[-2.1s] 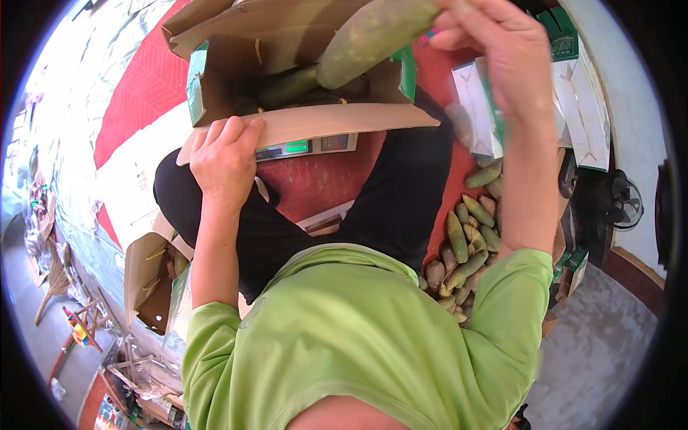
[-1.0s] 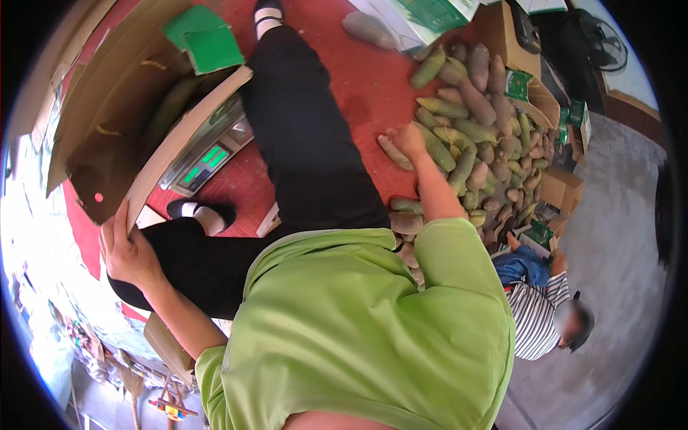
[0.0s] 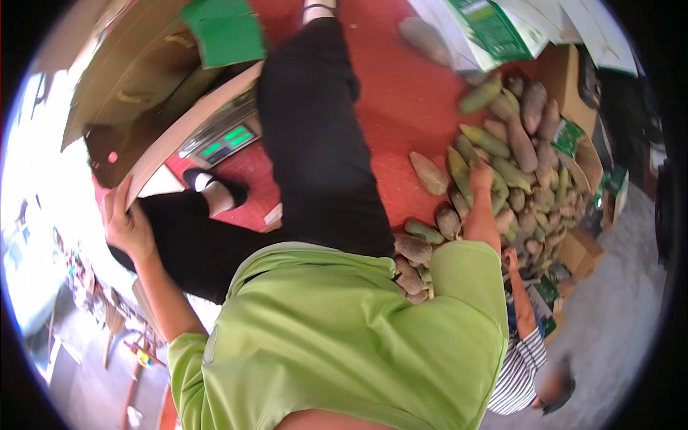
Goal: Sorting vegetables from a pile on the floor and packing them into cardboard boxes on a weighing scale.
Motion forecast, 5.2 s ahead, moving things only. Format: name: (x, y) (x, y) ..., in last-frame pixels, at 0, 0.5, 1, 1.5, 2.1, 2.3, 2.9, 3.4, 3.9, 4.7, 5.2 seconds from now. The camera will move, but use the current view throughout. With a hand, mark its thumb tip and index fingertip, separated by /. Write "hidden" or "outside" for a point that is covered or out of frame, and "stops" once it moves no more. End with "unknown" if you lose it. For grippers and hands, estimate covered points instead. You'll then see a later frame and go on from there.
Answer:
green and brown cardboard box: (161, 97) (176, 96) (164, 95) (162, 94) (163, 96) (166, 90) (173, 86) stops
yellowish green radish: hidden hidden hidden hidden (470, 228) (476, 226) (498, 63) (64, 123) (175, 101) stops
left hand: (128, 197)/(125, 177) (132, 199)/(131, 177) (130, 193)/(126, 177) (129, 194)/(125, 177) (131, 194)/(126, 177) (131, 192)/(127, 175) (143, 193)/(134, 182) (94, 272)/(99, 233) (91, 263)/(110, 217) (122, 204)/(126, 199) (102, 217)/(88, 210)
right hand: (468, 163)/(474, 158) (491, 188)/(492, 182) (478, 186)/(484, 190) (483, 189)/(484, 190) (493, 195)/(491, 200) (510, 208)/(509, 216) (642, 135)/(628, 155) unknown

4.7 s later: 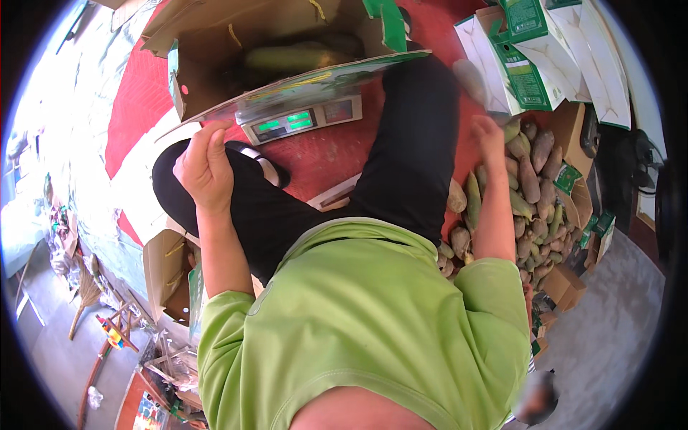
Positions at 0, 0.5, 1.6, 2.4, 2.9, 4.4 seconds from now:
green and brown cardboard box: (282, 56) (282, 56) (282, 56) (271, 39) (284, 37) (281, 45)
tapered green radish: (473, 200) (473, 200) (473, 200) (467, 200) (489, 196) (240, 76)
left hand: (219, 125)/(224, 122) (198, 124)/(187, 107) (222, 97)/(223, 82) (217, 108)/(216, 88) (254, 115)/(233, 93) (261, 122)/(237, 96)
right hand: (474, 123)/(472, 117) (462, 6)/outside (428, 219)/(428, 220) (472, 220)/(468, 223) (497, 200)/(503, 206) outside

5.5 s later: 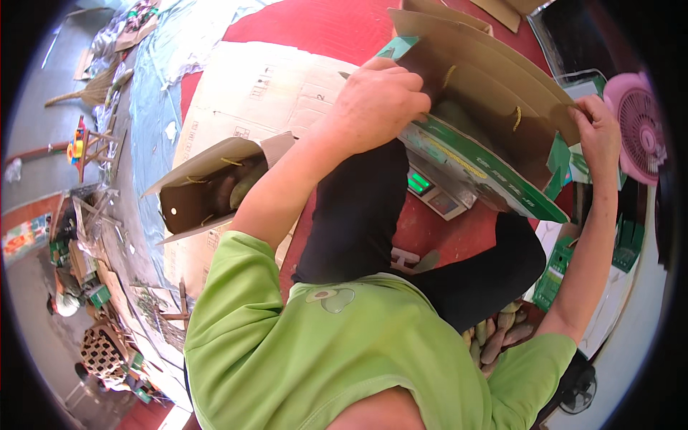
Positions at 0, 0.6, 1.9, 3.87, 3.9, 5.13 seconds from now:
green and brown cardboard box: (478, 118) (260, 75) (205, 139) hidden hidden hidden
left hand: (416, 112)/(416, 111) (200, 123)/(198, 121) (190, 235)/(201, 236) (488, 194)/(506, 188) (486, 202)/(504, 197) (467, 158)/(471, 159)
right hand: (575, 110)/(576, 107) (322, 13)/(326, 8) (241, 157)/(241, 153) (541, 221)/(537, 215) (543, 236)/(540, 231) (512, 312)/(513, 307)

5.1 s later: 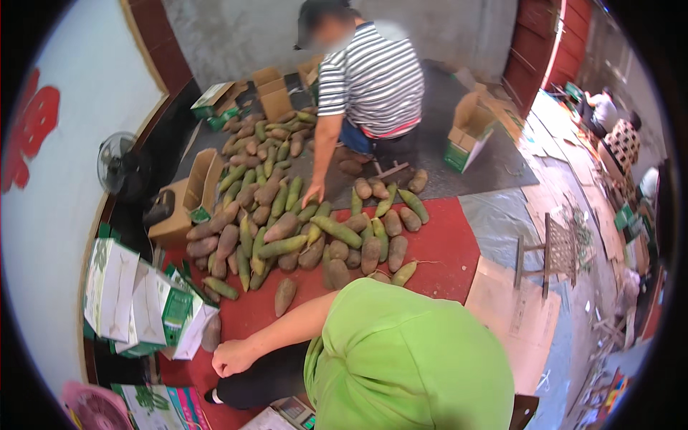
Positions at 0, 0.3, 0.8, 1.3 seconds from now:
right hand: (228, 375)/(227, 376) (234, 359)/(234, 360) (244, 362)/(243, 363) (245, 349)/(244, 349)

